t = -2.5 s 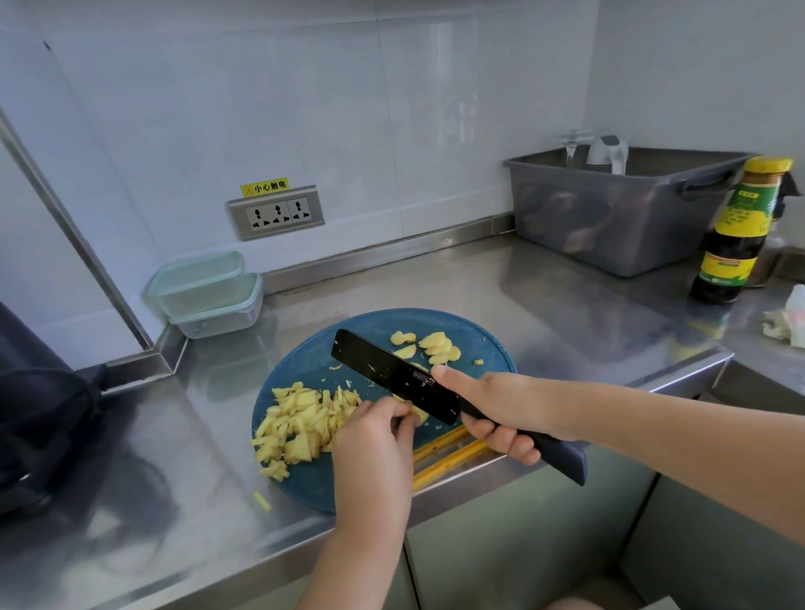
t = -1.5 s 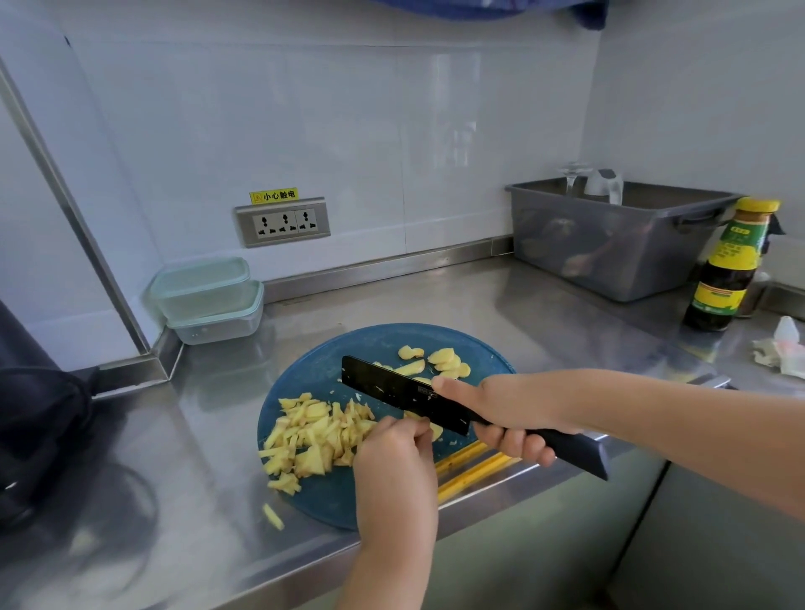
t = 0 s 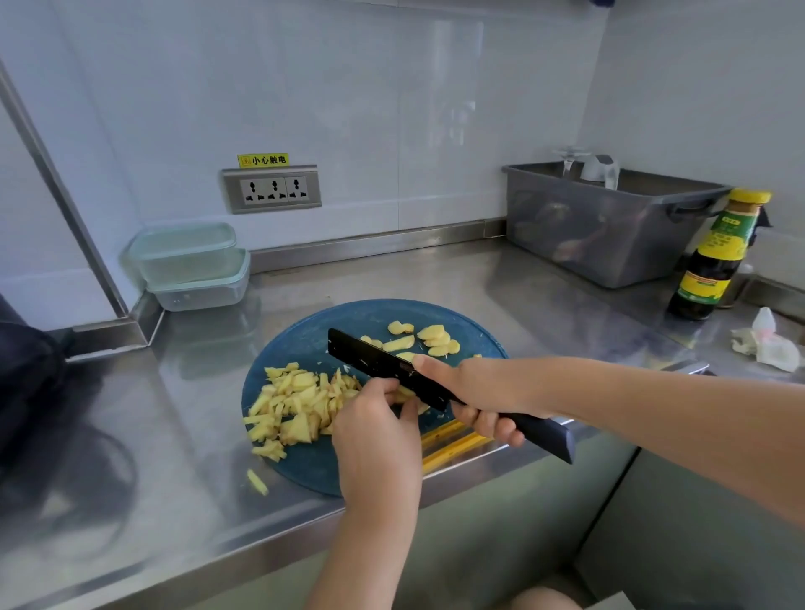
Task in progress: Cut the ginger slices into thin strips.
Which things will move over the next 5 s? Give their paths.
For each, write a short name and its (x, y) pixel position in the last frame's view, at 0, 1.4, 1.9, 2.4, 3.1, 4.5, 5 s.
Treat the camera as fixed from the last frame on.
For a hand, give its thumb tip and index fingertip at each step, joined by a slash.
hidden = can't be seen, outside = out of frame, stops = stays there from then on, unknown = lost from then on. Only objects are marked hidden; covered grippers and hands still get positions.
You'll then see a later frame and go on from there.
black kitchen knife: (444, 395) (466, 377) (474, 388) (471, 379) (476, 387) (508, 375) (498, 395)
bunch of yellow ginger slices: (406, 399) (410, 390) (414, 386) (411, 384) (412, 384) (426, 382) (415, 386)
left hand: (413, 390)/(403, 376) (408, 388)/(405, 380) (430, 397)/(418, 380) (424, 393)/(411, 377) (426, 394)/(413, 383) (428, 393)/(429, 362) (394, 388)/(397, 404)
right hand: (408, 363)/(469, 407) (436, 336)/(489, 390) (441, 350)/(495, 404) (438, 338)/(495, 395) (441, 348)/(498, 404) (480, 338)/(533, 403) (463, 354)/(522, 418)

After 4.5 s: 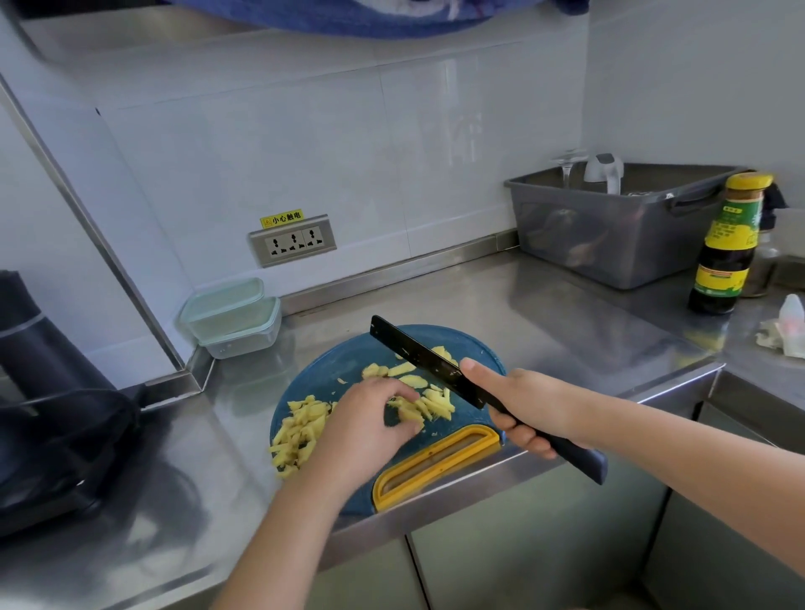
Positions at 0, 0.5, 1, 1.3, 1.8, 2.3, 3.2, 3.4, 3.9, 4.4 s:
black kitchen knife: (482, 397) (471, 418) (456, 429) (456, 428) (456, 429) (456, 410) (489, 400) (485, 408) (462, 436) (459, 428)
left hand: (420, 418)/(421, 388) (390, 415)/(395, 429) (412, 413)/(410, 435) (411, 417)/(410, 437) (410, 417)/(410, 435) (408, 415)/(406, 436) (425, 418)/(405, 384) (426, 411)/(402, 386) (410, 414)/(404, 427) (415, 414)/(409, 437)
right hand: (454, 365)/(507, 423) (438, 382)/(494, 438) (420, 392)/(475, 442) (418, 393)/(474, 446) (411, 396)/(474, 454) (425, 375)/(478, 431) (455, 365)/(510, 421) (448, 373)/(502, 432) (429, 405)/(481, 464) (426, 396)/(479, 446)

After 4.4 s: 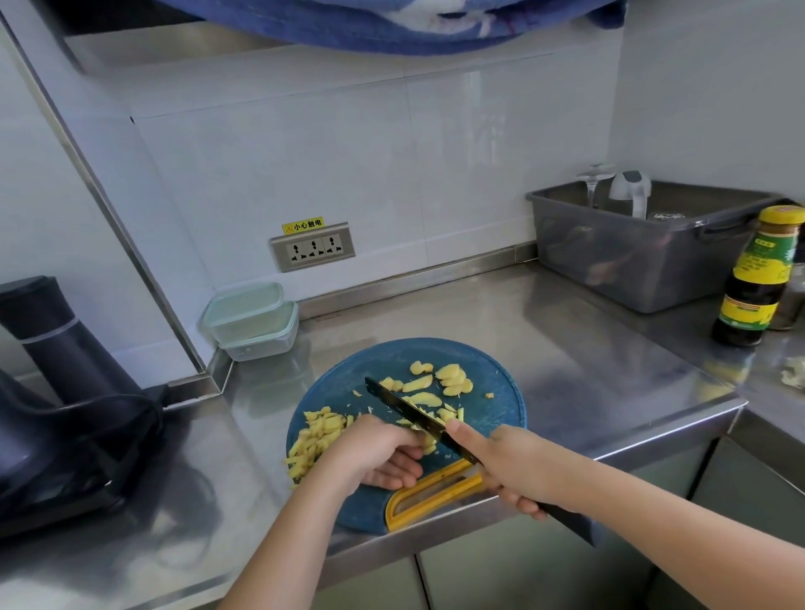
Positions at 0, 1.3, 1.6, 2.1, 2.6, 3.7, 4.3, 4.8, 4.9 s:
black kitchen knife: (473, 457) (467, 441) (465, 440) (460, 439) (457, 445) (445, 446) (422, 431) (457, 412) (457, 426)
right hand: (441, 422)/(492, 477) (439, 406)/(487, 457) (434, 404)/(485, 452) (427, 404)/(481, 447) (426, 411)/(476, 457) (411, 409)/(457, 455) (388, 396)/(429, 445) (423, 376)/(473, 422) (421, 391)/(475, 437)

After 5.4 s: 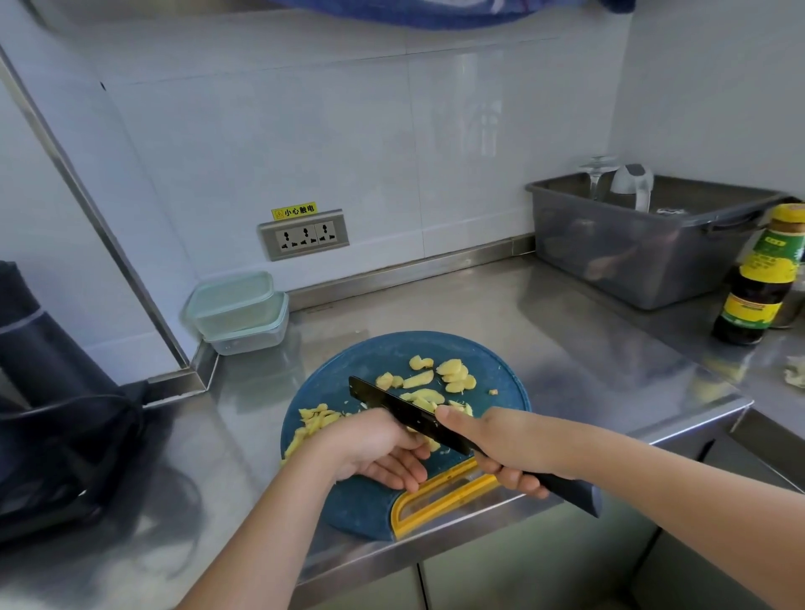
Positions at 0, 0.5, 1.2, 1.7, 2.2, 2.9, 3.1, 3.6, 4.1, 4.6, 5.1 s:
black kitchen knife: (469, 445) (465, 447) (469, 441) (477, 427) (497, 423) (507, 432) (507, 439) (497, 456) (483, 457) (487, 428) (479, 445)
bunch of yellow ginger slices: (430, 436) (431, 436) (428, 433) (426, 421) (436, 421) (444, 425) (436, 428) (443, 429) (441, 426) (434, 421) (441, 421)
left hand: (427, 437)/(428, 456) (424, 434)/(425, 456) (425, 426)/(427, 448) (423, 421)/(415, 405) (428, 434)/(437, 418) (442, 441)/(451, 426) (427, 443)/(441, 430) (432, 447)/(451, 433) (427, 461)/(446, 442) (416, 467)/(436, 438) (417, 466)/(437, 437)
right hand: (432, 407)/(489, 459) (429, 408)/(484, 472) (439, 403)/(487, 464) (449, 389)/(495, 450) (467, 384)/(518, 446) (478, 392)/(530, 456) (476, 400)/(530, 463) (460, 420)/(519, 470) (434, 424)/(501, 488) (457, 392)/(509, 449) (447, 407)/(500, 462)

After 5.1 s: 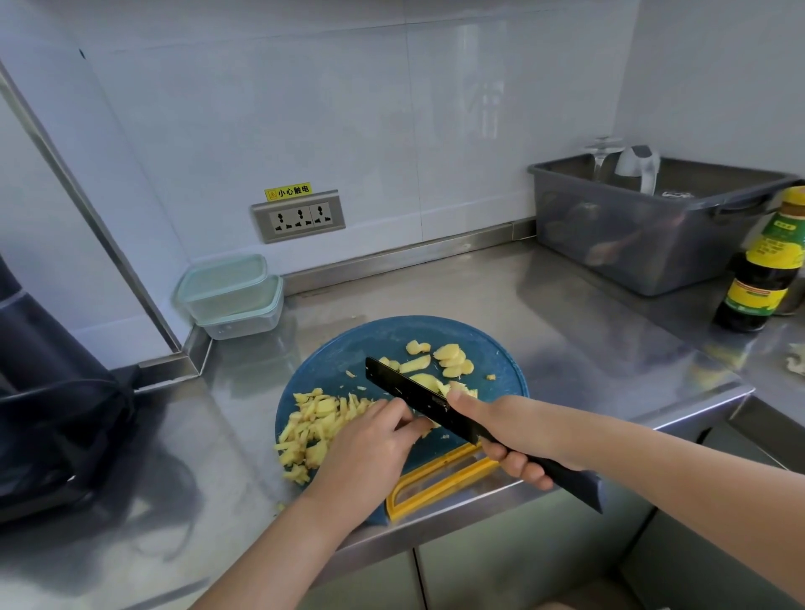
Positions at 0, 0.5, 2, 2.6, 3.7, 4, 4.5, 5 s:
bunch of yellow ginger slices: (438, 407) (437, 409) (436, 409) (432, 413) (432, 410) (429, 414) (427, 418) (425, 420)
left hand: (413, 452)/(433, 423) (416, 449)/(436, 420) (416, 428)/(427, 418) (426, 420)/(427, 422) (414, 428)/(425, 417) (420, 425)/(425, 421) stops
right hand: (444, 393)/(498, 449) (440, 397)/(496, 451) (431, 395)/(480, 451) (446, 383)/(491, 446) (441, 387)/(493, 443) (443, 378)/(492, 434) (442, 382)/(492, 438) (440, 384)/(486, 439)

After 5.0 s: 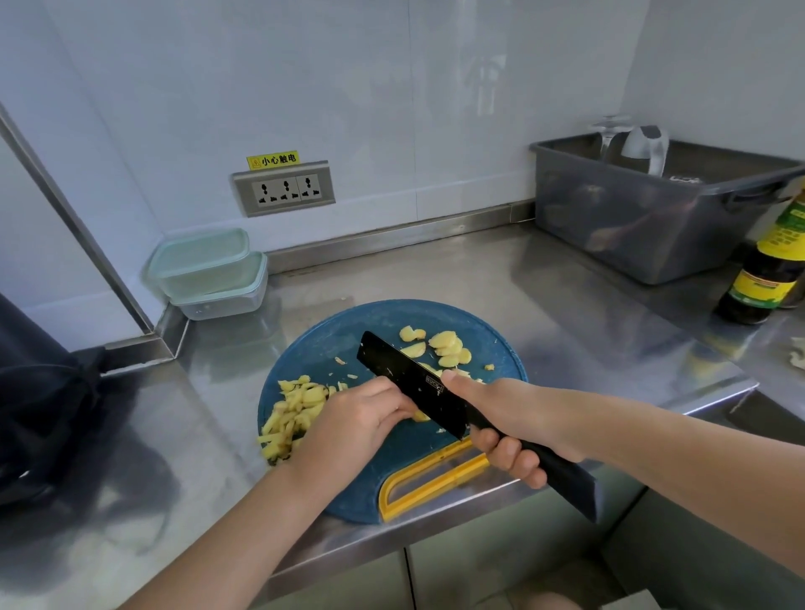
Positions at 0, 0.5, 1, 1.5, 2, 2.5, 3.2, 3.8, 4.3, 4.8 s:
black kitchen knife: (469, 419) (440, 408) (487, 393) (474, 396) (490, 428) (496, 451) (486, 449) (502, 396) (533, 359) (579, 343)
bunch of yellow ginger slices: (421, 413) (417, 412) (429, 391) (428, 399) (428, 411) (441, 393) (442, 395) (446, 394) (446, 394) (438, 378)
left hand: (416, 412)/(424, 411) (415, 410)/(421, 413) (404, 382)/(412, 375) (419, 409)/(429, 393) (424, 424)/(427, 410) (418, 438)/(425, 431) (419, 416)/(420, 423) (392, 400)/(391, 386) (378, 358)/(379, 354) (523, 396)/(511, 354)
right hand: (439, 375)/(489, 436) (415, 367)/(451, 424) (462, 349)/(511, 415) (444, 354)/(496, 417) (451, 382)/(515, 451) (458, 407)/(520, 475) (457, 410)/(481, 449) (467, 353)/(525, 413) (503, 317)/(553, 381) (556, 302)/(591, 361)

